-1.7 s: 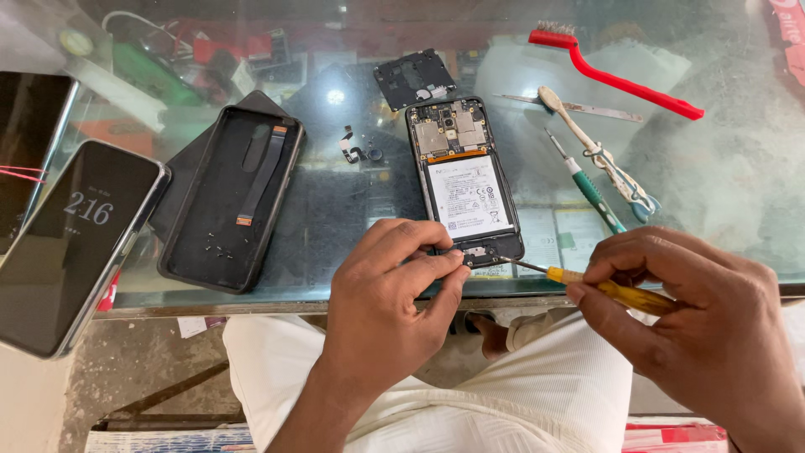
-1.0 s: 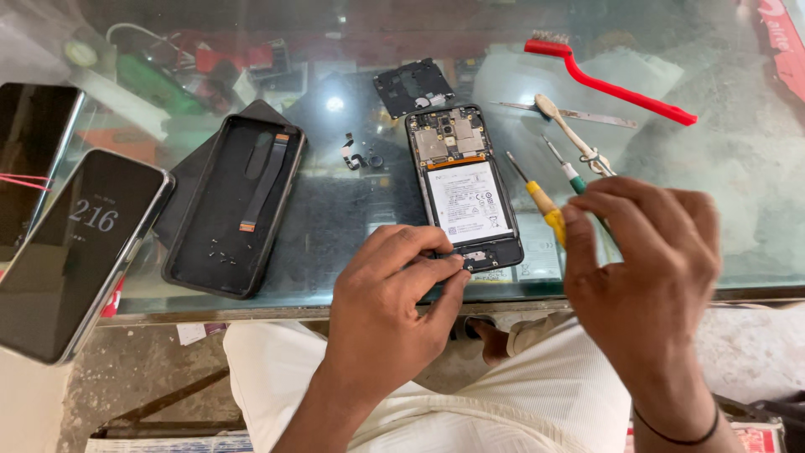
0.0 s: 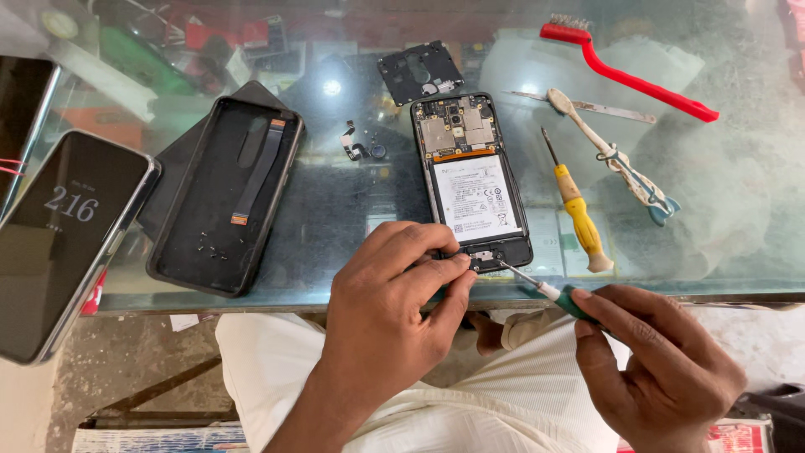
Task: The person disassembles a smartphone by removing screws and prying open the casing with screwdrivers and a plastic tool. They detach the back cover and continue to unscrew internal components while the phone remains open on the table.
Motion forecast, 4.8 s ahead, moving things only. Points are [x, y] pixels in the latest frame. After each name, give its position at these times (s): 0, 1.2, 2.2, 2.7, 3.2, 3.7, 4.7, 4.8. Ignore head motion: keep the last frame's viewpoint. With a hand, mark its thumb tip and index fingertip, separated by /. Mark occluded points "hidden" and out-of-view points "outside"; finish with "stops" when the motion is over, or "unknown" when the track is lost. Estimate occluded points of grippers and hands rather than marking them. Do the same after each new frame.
green screwdriver: [576, 302] [577, 300] [602, 301] [669, 223] [618, 211] [616, 210] [609, 211] [601, 212]
right hand: [586, 312]/[592, 284] [587, 309]/[595, 282] [608, 310]/[638, 293] [634, 238]/[654, 200] [585, 226]/[664, 151] [585, 225]/[660, 157] [580, 226]/[650, 160] [579, 229]/[646, 164]

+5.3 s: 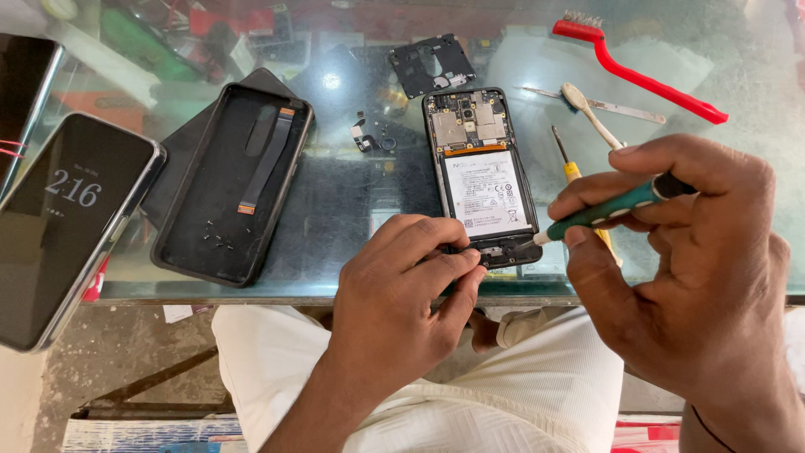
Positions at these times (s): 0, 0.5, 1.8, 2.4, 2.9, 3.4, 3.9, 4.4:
green screwdriver: [606, 211] [604, 239] [634, 255] [601, 299] [582, 304] [575, 304] [589, 293] [596, 196]
opened smartphone with exposed battery: [482, 179] [483, 178] [483, 177] [478, 178] [475, 178] [474, 178] [472, 174] [466, 172]
left hand: [480, 274]/[473, 265] [481, 275]/[474, 263] [480, 275]/[475, 264] [474, 274]/[470, 262] [471, 273]/[470, 261] [472, 274]/[468, 265] [481, 262]/[480, 247] [475, 253]/[477, 256]
right hand: [576, 221]/[650, 156] [582, 248]/[639, 159] [622, 266]/[656, 218] [609, 300]/[646, 308] [590, 309]/[633, 322] [590, 311]/[620, 332] [598, 298]/[628, 320] [598, 214]/[608, 208]

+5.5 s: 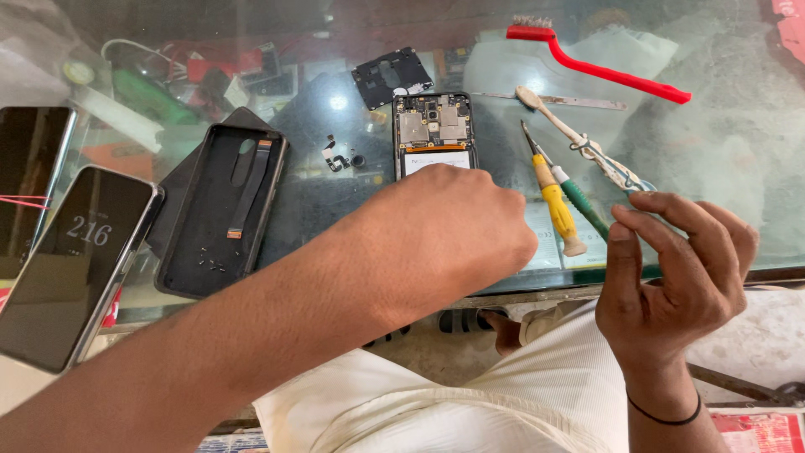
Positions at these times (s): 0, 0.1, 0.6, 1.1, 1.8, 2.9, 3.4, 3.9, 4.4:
yellow screwdriver: [551, 191] [551, 191] [551, 191] [558, 199] [615, 219] [541, 172] [507, 195] [502, 186] [489, 190]
opened smartphone with exposed battery: [438, 170] [438, 167] [444, 161] [447, 171] [457, 166] stops
left hand: [457, 260]/[459, 254] [466, 261]/[468, 258] [446, 253]/[449, 237] [440, 261]/[433, 240] [455, 279]/[468, 238] [472, 280]/[472, 243] stops
right hand: [623, 225]/[621, 222] [629, 231]/[625, 221] [631, 235]/[626, 224] [574, 219]/[588, 202] [639, 199]/[647, 186] [546, 189]/[644, 119] [500, 227]/[608, 130] [502, 212]/[626, 107] [496, 224]/[580, 145]

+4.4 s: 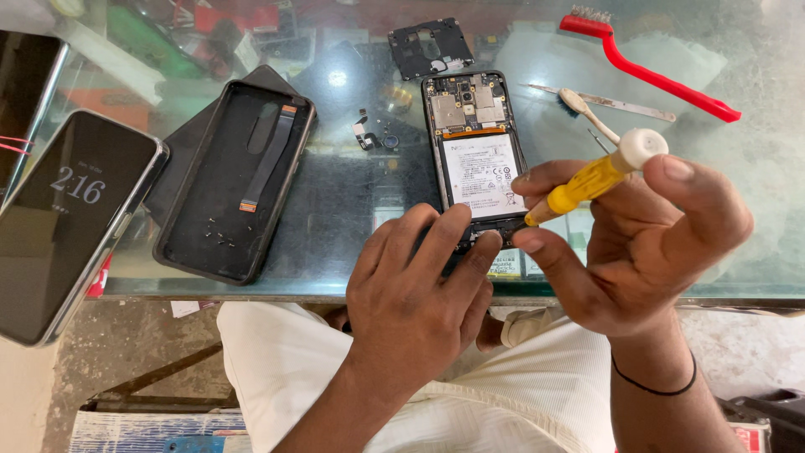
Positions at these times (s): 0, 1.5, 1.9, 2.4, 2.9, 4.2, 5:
yellow screwdriver: [585, 184] [603, 173] [601, 176] [601, 178] [576, 175] [598, 164] [599, 166]
right hand: [520, 223]/[641, 148] [561, 208]/[615, 193] [557, 207]/[615, 192] [556, 211]/[616, 193] [544, 214]/[602, 185] [534, 200]/[606, 154] [531, 203]/[612, 165]

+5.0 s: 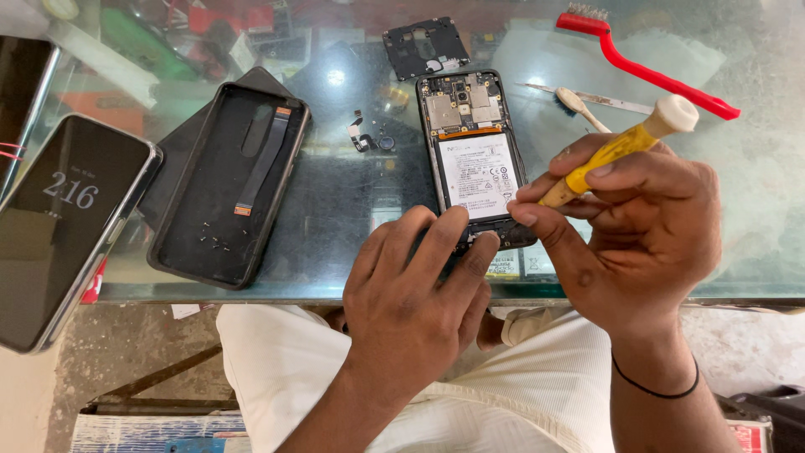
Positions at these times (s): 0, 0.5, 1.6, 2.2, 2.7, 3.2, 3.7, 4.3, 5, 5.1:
yellow screwdriver: [597, 165] [671, 146] [690, 144] [692, 144] [686, 137] [695, 140] [698, 158] [563, 213] [581, 215] [581, 215]
green screwdriver: [595, 138] [595, 138] [595, 138] [595, 138] [595, 138] [595, 138] [595, 138] [595, 138] [708, 191] [696, 230]
opened smartphone with exposed battery: [475, 161] [473, 161] [460, 150] [465, 160] [465, 160] [465, 160] [474, 161] stops
left hand: [478, 279]/[484, 241] [480, 264]/[481, 232] [466, 238]/[472, 238] [338, 126]/[325, 118] [354, 118]/[341, 118] [353, 126]/[344, 123] [456, 249]/[451, 217] [457, 260]/[451, 223] [462, 257]/[459, 225] [460, 258]/[463, 230]
right hand: [529, 202]/[611, 164] [586, 176]/[686, 157] [607, 177]/[712, 151] [615, 178]/[714, 146] [613, 177]/[704, 143] [617, 167]/[711, 135] [630, 156]/[666, 146] [567, 255]/[567, 230] [748, 240]/[746, 234] [750, 242]/[745, 231]

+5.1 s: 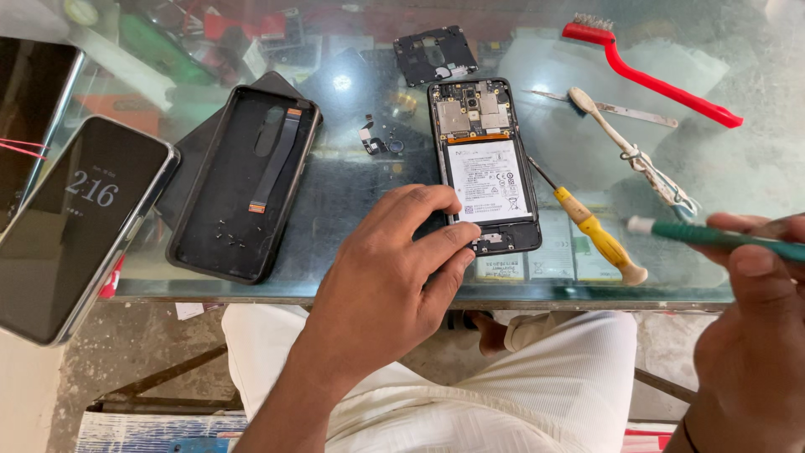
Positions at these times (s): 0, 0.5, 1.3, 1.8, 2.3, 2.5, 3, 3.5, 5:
yellow screwdriver: [585, 220] [585, 220] [585, 220] hidden hidden hidden hidden hidden [584, 245]
green screwdriver: [698, 235] [614, 198] [596, 202] [556, 171] [517, 218] [507, 226] [516, 224] [525, 222] [608, 184]
right hand: [753, 248]/[747, 237] [626, 185]/[672, 170] [601, 189]/[656, 177] [512, 178]/[559, 154] [539, 211]/[606, 218] [567, 234]/[521, 231] [533, 224]/[568, 219] [562, 223]/[569, 208] [596, 250]/[594, 212]

